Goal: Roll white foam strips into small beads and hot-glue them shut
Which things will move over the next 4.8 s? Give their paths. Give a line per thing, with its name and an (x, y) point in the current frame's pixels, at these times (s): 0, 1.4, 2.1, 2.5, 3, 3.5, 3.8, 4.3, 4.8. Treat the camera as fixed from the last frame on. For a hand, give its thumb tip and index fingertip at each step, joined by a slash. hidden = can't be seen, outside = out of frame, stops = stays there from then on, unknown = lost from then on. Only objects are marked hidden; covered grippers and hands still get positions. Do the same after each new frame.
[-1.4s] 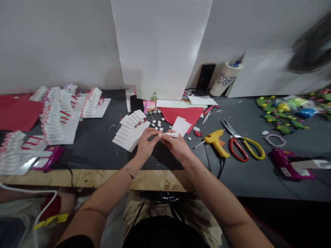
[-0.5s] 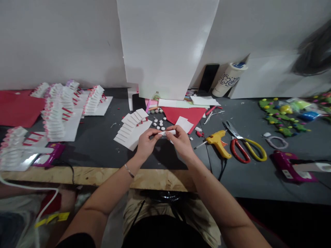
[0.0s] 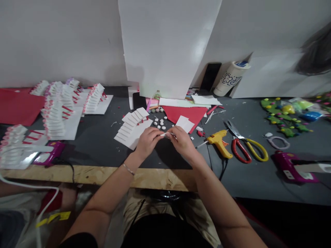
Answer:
right hand: (166, 133)/(166, 137) (165, 136)/(165, 140) (166, 136)/(166, 140) (164, 136)/(165, 144) (164, 137)/(165, 142) (165, 135)/(167, 140) (163, 134)/(164, 140) (165, 134)/(167, 140) (165, 132)/(168, 138)

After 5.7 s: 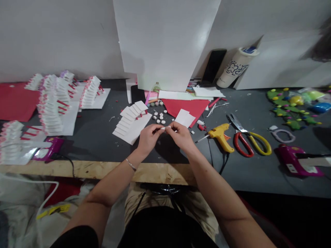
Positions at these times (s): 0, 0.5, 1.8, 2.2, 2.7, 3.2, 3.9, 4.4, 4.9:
white foam strip (bead roll): (164, 128) (168, 128) (182, 133) (189, 138) (190, 143) (189, 141) (186, 145) (185, 144) (176, 134)
left hand: (164, 129)/(164, 129) (168, 132)/(167, 133) (179, 134)/(179, 134) (186, 139)/(186, 137) (192, 143)/(192, 143) (189, 143)/(190, 136) (182, 147)/(187, 144) (183, 147)/(187, 144) (177, 135)/(176, 132)
right hand: (166, 127)/(169, 133) (168, 127)/(171, 132) (246, 136)/(247, 133) (188, 138)/(187, 140) (190, 142)/(192, 147) (192, 144)/(194, 148) (191, 150)/(188, 151) (191, 150)/(186, 150) (186, 152)/(182, 151)

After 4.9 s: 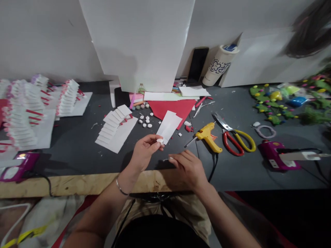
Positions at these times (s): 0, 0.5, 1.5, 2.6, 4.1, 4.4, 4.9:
white foam strip (bead roll): (160, 141) (158, 135) (155, 134) (159, 146) (158, 145) (157, 145) (158, 141)
yellow hot glue gun: (207, 135) (207, 135) (207, 133) (196, 169) (190, 173) (190, 171) (201, 139)
left hand: (161, 143)/(160, 140) (159, 136)/(159, 135) (155, 136)/(155, 133) (160, 149)/(161, 142) (159, 149)/(162, 142) (159, 147)/(161, 142) (158, 144)/(159, 138)
right hand: (172, 160)/(168, 159) (220, 141)/(217, 138) (209, 141)/(210, 139) (185, 185)/(179, 177) (173, 179)/(182, 179) (174, 177)/(182, 178) (195, 147)/(202, 143)

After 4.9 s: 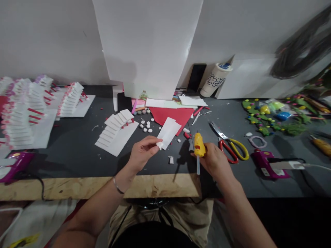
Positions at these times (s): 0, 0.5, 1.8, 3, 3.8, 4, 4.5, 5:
white foam strip (bead roll): (160, 145) (166, 151) (168, 154) hidden hidden hidden (149, 150) (149, 148)
left hand: (161, 148)/(161, 142) (166, 153)/(169, 149) (167, 156)/(171, 151) (148, 151)/(152, 149) (150, 152)/(151, 152) (151, 152)/(151, 153) (149, 152)/(151, 150) (148, 151)/(149, 145)
right hand: (194, 153)/(200, 150) (163, 160)/(183, 137) (174, 157)/(196, 135) (194, 156)/(210, 143) (193, 158)/(210, 146) (194, 161)/(210, 149) (197, 161)/(208, 151) (198, 161)/(207, 154)

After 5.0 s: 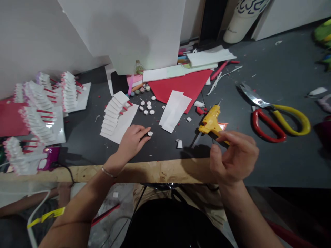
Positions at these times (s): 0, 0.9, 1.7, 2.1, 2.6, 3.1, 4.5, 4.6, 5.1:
white foam strip (bead roll): (150, 134) (146, 114) (143, 117) stops
white foam strip: (171, 109) (171, 109) (171, 109) (171, 109) (171, 109) (171, 109) (134, 139) (131, 140) (135, 133)
left hand: (149, 137)/(150, 130) (147, 116)/(149, 112) (142, 104)/(145, 105) (138, 97)/(145, 96) (149, 96)/(150, 101) (168, 118)/(160, 121) (128, 138)/(128, 134) (127, 143)/(127, 137) (127, 139)/(131, 139)

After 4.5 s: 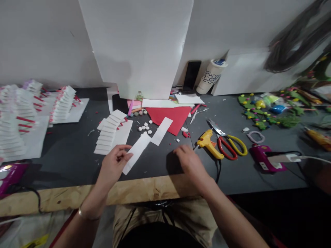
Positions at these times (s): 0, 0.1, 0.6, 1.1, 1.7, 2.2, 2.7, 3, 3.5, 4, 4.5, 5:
white foam strip: (137, 154) (133, 155) (138, 148) (157, 162) (156, 160) (156, 160) (161, 165) stops
left hand: (132, 153)/(131, 149) (131, 157)/(129, 152) (132, 153)/(135, 154) (150, 169)/(150, 169) (138, 129)/(138, 131) (145, 127)/(146, 130) (147, 168)/(152, 166) (145, 167)/(146, 169) (145, 164)/(141, 168) (144, 163)/(139, 168) (146, 169)/(150, 169) (147, 169)/(153, 169)
right hand: (180, 154)/(172, 152) (181, 149)/(173, 141) (157, 178)/(154, 164) (165, 166)/(162, 166) (165, 163)/(163, 165) (165, 162)/(163, 165) (170, 167)/(168, 168) (174, 167)/(174, 168) (176, 166)/(178, 169) (176, 166)/(181, 170) (176, 170)/(172, 170) (175, 172)/(169, 169)

